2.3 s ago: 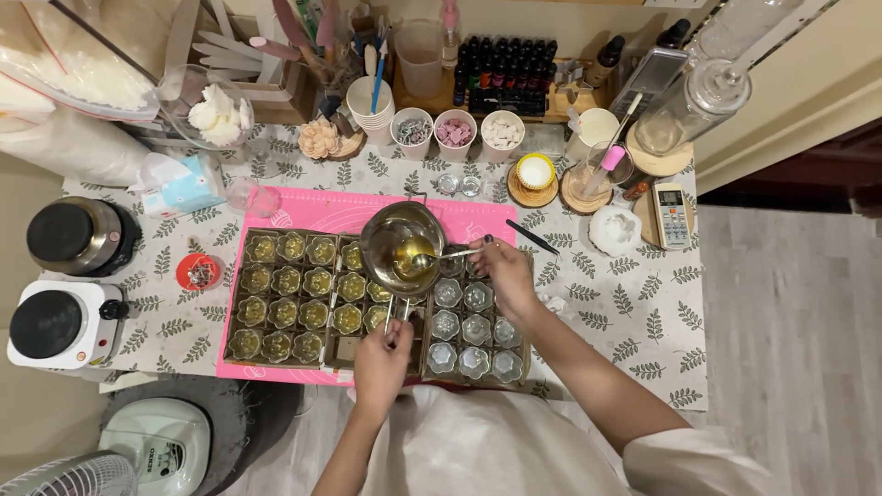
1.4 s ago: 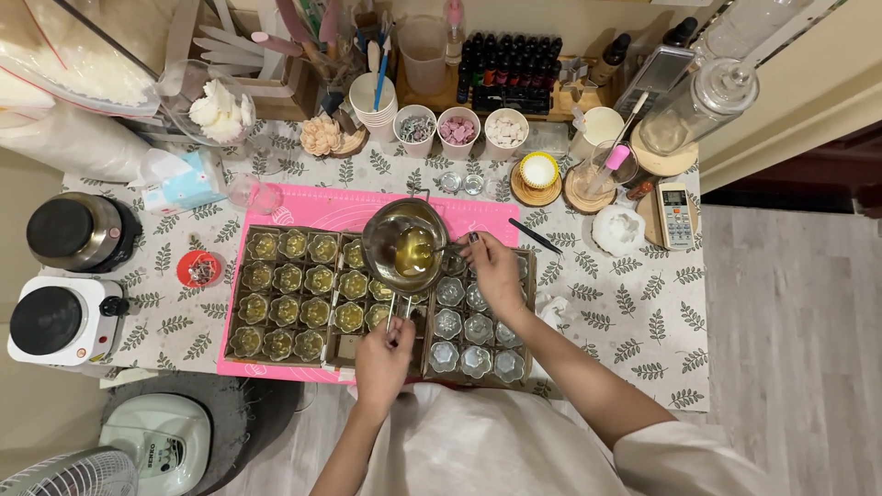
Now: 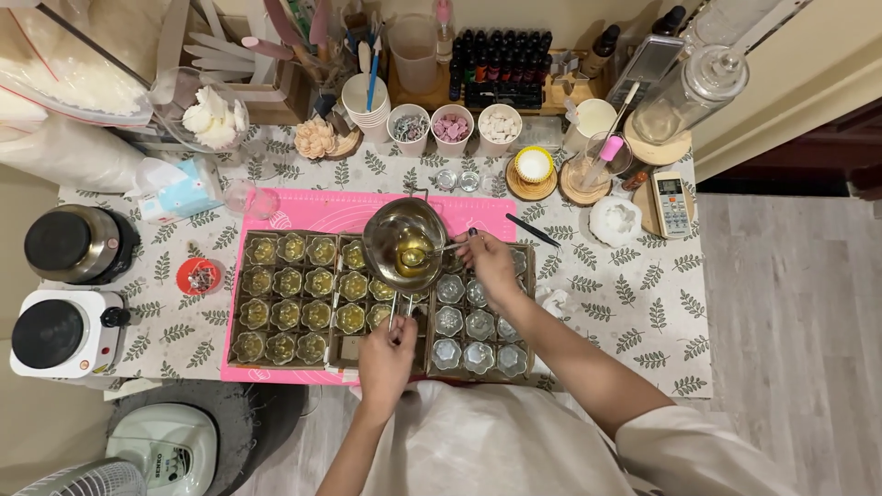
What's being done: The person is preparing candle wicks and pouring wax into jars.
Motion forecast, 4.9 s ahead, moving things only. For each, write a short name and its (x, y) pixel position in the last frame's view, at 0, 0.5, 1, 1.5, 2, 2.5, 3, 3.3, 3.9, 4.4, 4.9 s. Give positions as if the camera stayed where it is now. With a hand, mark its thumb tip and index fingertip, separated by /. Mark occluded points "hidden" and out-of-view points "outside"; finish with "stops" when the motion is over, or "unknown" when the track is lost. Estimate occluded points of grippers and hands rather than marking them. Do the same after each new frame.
small metal spoon: (441, 248) (481, 248) (469, 246) (445, 248) (479, 255) (451, 245) (465, 247) (481, 254) (450, 245) (466, 245) (479, 251)
right hand: (472, 237)/(458, 241) (519, 239)/(503, 243) (487, 236)/(476, 236) (476, 238)/(462, 243) (516, 250)/(500, 253) (475, 240)/(464, 241) (506, 240)/(490, 245) (507, 254)/(494, 253) (478, 238)/(463, 241) (510, 238)/(495, 241) (508, 249)/(493, 247)

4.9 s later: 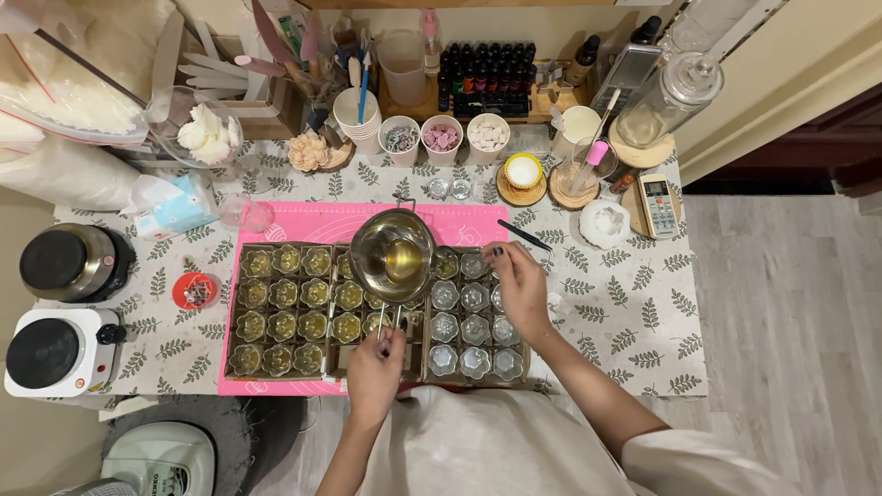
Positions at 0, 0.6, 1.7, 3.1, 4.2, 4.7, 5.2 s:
steel melting pot: (393, 255) (438, 247) (444, 247) (488, 254) (453, 242) (470, 246) (462, 244)
small metal spoon: (471, 255) (509, 250) (525, 267) (526, 258) (530, 257) (505, 255) (518, 255)
left hand: (398, 332)/(396, 340) (429, 322)/(425, 329) (430, 321)/(418, 322) (463, 324)/(454, 339) (439, 317)/(439, 331) (451, 320)/(447, 333) (446, 318)/(442, 332)
right hand: (499, 251)/(485, 250) (542, 246)/(525, 247) (559, 268)/(541, 269) (555, 255)/(538, 260) (560, 265)/(545, 261) (539, 249)/(522, 255) (558, 252)/(540, 255)

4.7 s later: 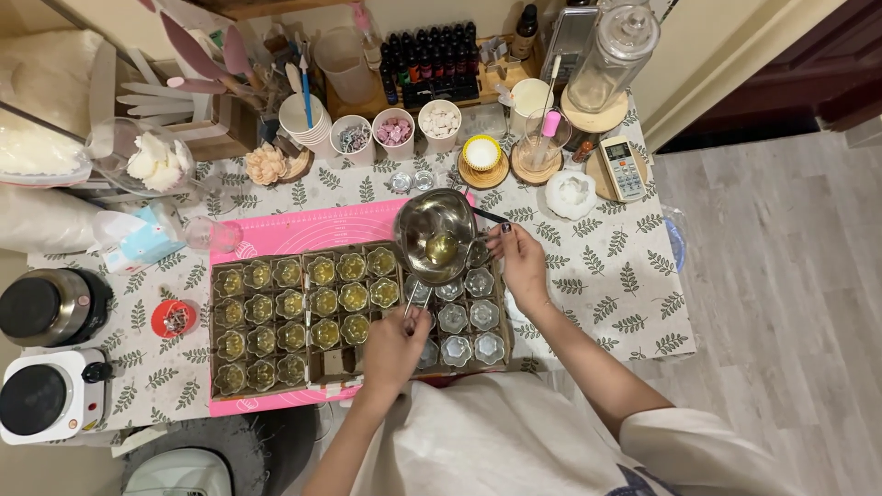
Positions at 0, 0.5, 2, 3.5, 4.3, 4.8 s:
small metal spoon: (474, 240) (488, 238) (468, 232) (498, 246) (468, 234) (469, 249)
right hand: (506, 229)/(491, 237) (526, 229)/(510, 235) (494, 226)/(482, 228) (526, 248)/(515, 247) (498, 232)/(486, 232) (504, 238)/(490, 244)

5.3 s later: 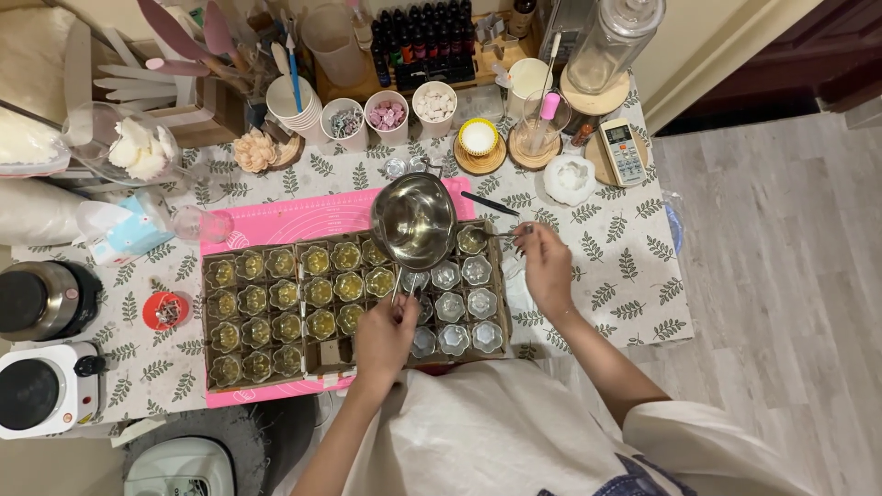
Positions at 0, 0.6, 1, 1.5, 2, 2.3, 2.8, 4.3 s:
steel melting pot: (413, 220) (411, 221) (419, 223) (431, 227) (408, 225) (417, 225) (451, 224) (461, 230)
small metal spoon: (498, 234) (495, 222) (462, 213) (470, 233) (495, 233) (476, 219) (509, 236) hidden
left hand: (412, 299)/(411, 312) (409, 300)/(409, 312) (413, 301)/(409, 313) (421, 304)/(417, 318) (405, 305)/(404, 314) (411, 303)/(407, 312) (426, 299)/(416, 299) (431, 307)/(421, 308)
right hand: (529, 231)/(516, 232) (528, 208)/(515, 213) (494, 206)/(482, 212) (509, 220)/(492, 227) (525, 232)/(512, 237) (505, 216)/(492, 218) (547, 239)/(530, 239) (523, 284)/(514, 272)

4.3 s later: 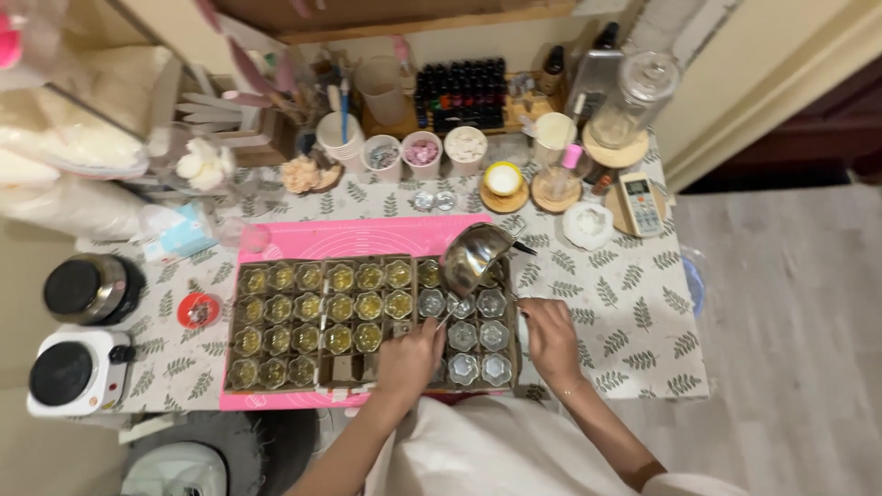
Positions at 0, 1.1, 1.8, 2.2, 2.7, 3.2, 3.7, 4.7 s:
steel melting pot: (475, 259) (215, 293) (304, 219) (373, 206) (366, 217) (354, 236) (290, 256) (252, 269)
small metal spoon: hidden (357, 219) (256, 220) stops
crumpled white tissue: (522, 331) hidden hidden (481, 210) (401, 215) (388, 230) (332, 234) (256, 296)
left hand: (440, 329)/(431, 330) (206, 369)/(249, 387) (260, 300)/(288, 331) (324, 289)/(350, 320) (332, 299)/(358, 325) (322, 318)/(346, 345) (254, 339)/(283, 361) (214, 356)/(237, 375)
right hand: (531, 316)/(522, 303) (349, 212)/(350, 211) (542, 310)/(548, 281) (498, 213)/(502, 203) (425, 230)/(412, 215) (406, 236)/(417, 242) (358, 233)/(374, 225) (279, 287)/(281, 286)

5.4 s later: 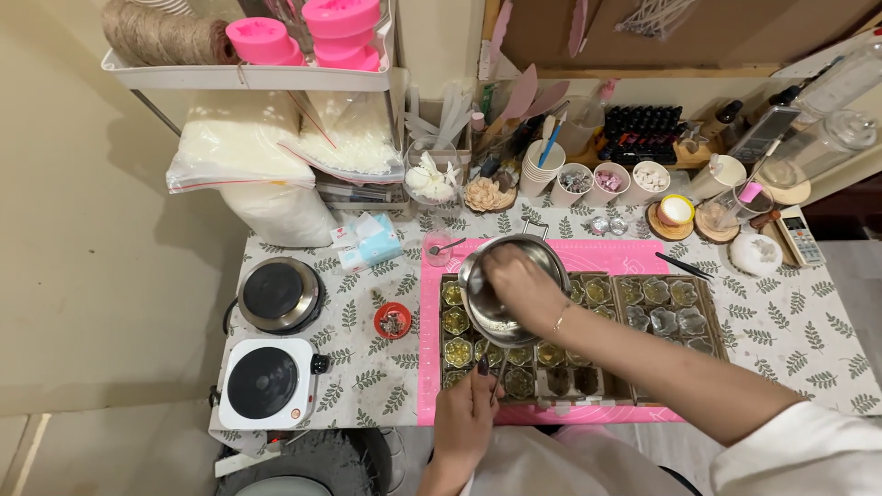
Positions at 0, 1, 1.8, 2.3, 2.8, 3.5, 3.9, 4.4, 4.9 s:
steel melting pot: (513, 291) (466, 292) hidden hidden (173, 401) (193, 373) (267, 339) (265, 336) (290, 334)
crumpled white tissue: (478, 280) (464, 298) (505, 259) (437, 258) (437, 258) hidden hidden hidden hidden
white tissue: hidden hidden hidden hidden hidden hidden hidden (302, 227) (254, 339)
blue tissue pack: (369, 242) (369, 242) (369, 242) (369, 242) (369, 242) (369, 242) (369, 242) (318, 263) (289, 260)
left hand: (482, 371)/(495, 394) (447, 380)/(456, 385) unknown
right hand: (497, 285)/(494, 274) (474, 293)/(463, 296) (511, 255)/(499, 254) (485, 262)/(482, 262) (438, 301)/(445, 285) (331, 291)/(334, 278) (350, 224)/(345, 218) (322, 217)/(323, 214) (279, 347)/(249, 333)

